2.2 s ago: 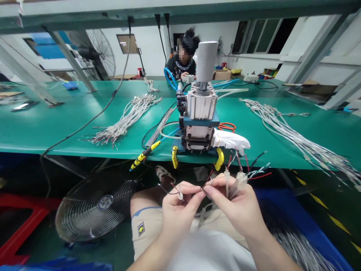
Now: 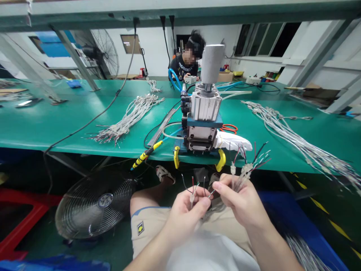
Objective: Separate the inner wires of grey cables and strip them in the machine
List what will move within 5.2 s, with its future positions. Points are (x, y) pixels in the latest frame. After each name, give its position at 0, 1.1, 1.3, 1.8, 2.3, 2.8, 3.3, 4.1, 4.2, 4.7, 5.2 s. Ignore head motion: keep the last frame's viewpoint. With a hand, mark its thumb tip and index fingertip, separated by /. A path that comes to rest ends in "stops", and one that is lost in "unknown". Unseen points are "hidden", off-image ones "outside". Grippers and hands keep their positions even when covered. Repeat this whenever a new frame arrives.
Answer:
bunch of grey cables: (241, 178) (242, 177) (240, 175) (239, 179) (240, 181) (240, 180) (242, 176) (234, 180) (235, 177) (235, 175) (240, 175)
left hand: (210, 196)/(209, 202) (209, 195)/(211, 196) (211, 189)/(209, 199) (208, 187)/(208, 195) (206, 186)/(208, 194) (210, 188)/(209, 200) (207, 188)/(207, 196) (211, 201)/(205, 211) (211, 198)/(206, 207) (208, 189)/(208, 199) (209, 192)/(209, 202)
right hand: (215, 181)/(222, 192) (214, 182)/(220, 193) (212, 182)/(216, 191) (209, 182)/(211, 195) (209, 183)/(208, 192) (208, 181)/(209, 184) (215, 185)/(213, 184) (210, 196)/(218, 205) (210, 189)/(217, 197) (208, 187)/(208, 186) (212, 181)/(215, 190)

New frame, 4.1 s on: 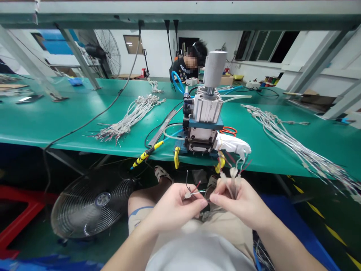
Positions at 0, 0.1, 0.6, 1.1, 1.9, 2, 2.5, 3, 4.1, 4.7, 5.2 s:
grey cable with coloured inner wires: (193, 196) (195, 198) (194, 195) (195, 195) (197, 204) (197, 203) (191, 179) hidden (187, 160) (187, 160) (188, 163)
bunch of grey cables: (232, 181) (233, 177) (234, 175) (239, 176) (237, 174) (235, 172) (240, 168) (236, 179) (233, 183) (233, 184) (236, 180)
left hand: (210, 201)/(204, 210) (210, 198)/(205, 206) (207, 189)/(207, 199) (208, 191)/(208, 202) (211, 196)/(214, 213) (211, 198)/(217, 213) (199, 164)/(205, 173) unknown
right hand: (209, 196)/(217, 205) (209, 189)/(216, 197) (208, 187)/(207, 186) (211, 181)/(214, 190) (212, 180)/(218, 191) (211, 179)/(218, 190) (218, 169)/(214, 168) (215, 182)/(211, 187) (212, 186)/(209, 192) (212, 188)/(208, 193) (213, 185)/(211, 189)

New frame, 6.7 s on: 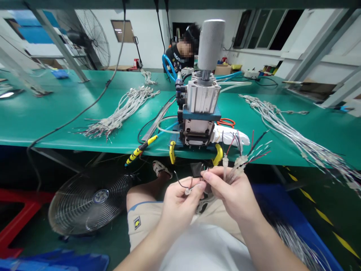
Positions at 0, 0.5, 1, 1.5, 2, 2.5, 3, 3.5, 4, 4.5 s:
grey cable with coloured inner wires: (193, 192) (193, 198) (193, 198) (187, 194) (181, 185) (177, 187) stops
bunch of grey cables: (236, 167) (232, 169) (244, 169) (236, 168) (219, 184) (225, 192) (226, 192) stops
left hand: (204, 182)/(202, 202) (207, 190)/(207, 216) (206, 190)/(208, 212) (200, 184)/(206, 192) (200, 182)/(201, 187) (196, 177)/(186, 191) (194, 176)/(190, 187) (193, 176)/(189, 188) (191, 174)/(184, 192) (191, 174)/(185, 191)
right hand: (203, 174)/(202, 178) (206, 185)/(213, 190) (208, 180)/(208, 182) (207, 178)/(204, 171) (194, 191)/(191, 196) (197, 201)/(200, 211) (198, 203)/(200, 212) (196, 205)/(201, 211) (197, 204)/(201, 210) (194, 207)/(201, 207)

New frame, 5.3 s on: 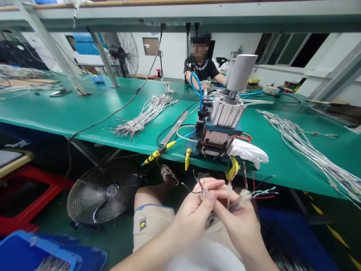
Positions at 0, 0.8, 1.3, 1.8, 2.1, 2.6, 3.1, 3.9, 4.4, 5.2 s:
grey cable with coloured inner wires: (204, 197) (136, 36) outside hidden hidden hidden hidden hidden hidden hidden
bunch of grey cables: (240, 199) (263, 205) (257, 192) (252, 179) (250, 173) (241, 183) (243, 189) (239, 192) (231, 197) (229, 198)
grey cable with coloured inner wires: hidden hidden hidden hidden hidden (201, 185) (212, 193) (210, 193) (212, 195) (209, 196)
right hand: (207, 195)/(203, 197) (234, 204)/(222, 200) unknown

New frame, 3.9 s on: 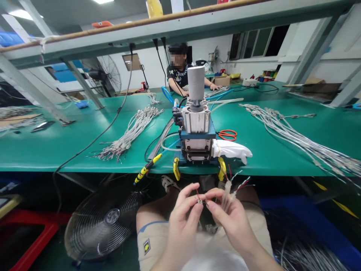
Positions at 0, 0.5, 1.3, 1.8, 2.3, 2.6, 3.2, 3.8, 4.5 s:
bunch of grey cables: (228, 196) (221, 202) (220, 203) (221, 208) (225, 206) (224, 209) (230, 210) (228, 205) (227, 194)
grey cable with coloured inner wires: (201, 202) (201, 205) (200, 206) (198, 212) (203, 207) (201, 211) (207, 213) (201, 209) (202, 208)
left hand: (201, 203)/(207, 201) (185, 208)/(185, 193) (183, 209)/(186, 208) (178, 194)/(167, 221) (181, 210)/(187, 198) (188, 212)/(193, 210) (151, 192)/(146, 205) (204, 208)/(206, 209) (205, 208)/(205, 208)
right hand: (208, 201)/(205, 198) (203, 204)/(197, 210) (203, 206)/(197, 208) (202, 213)/(198, 213) (205, 209)/(200, 208) (204, 212)/(198, 211) (208, 216)/(205, 216) (203, 212)/(203, 208) (203, 200)/(205, 206)

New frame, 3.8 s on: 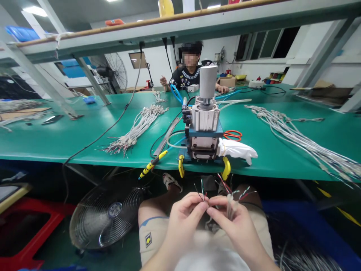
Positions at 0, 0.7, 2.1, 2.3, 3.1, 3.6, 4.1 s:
bunch of grey cables: (232, 202) (232, 191) (229, 193) (229, 192) stops
left hand: (208, 203)/(210, 205) (210, 203)/(210, 204) (208, 202)/(207, 208) (207, 201)/(206, 208) (204, 203)/(205, 210) (205, 202)/(204, 208) (208, 202)/(206, 202)
right hand: (207, 208)/(206, 205) (208, 196)/(210, 202) (204, 199)/(205, 204) (204, 198)/(205, 203) (202, 199)/(201, 203) (203, 196)/(203, 201) (204, 200)/(205, 202)

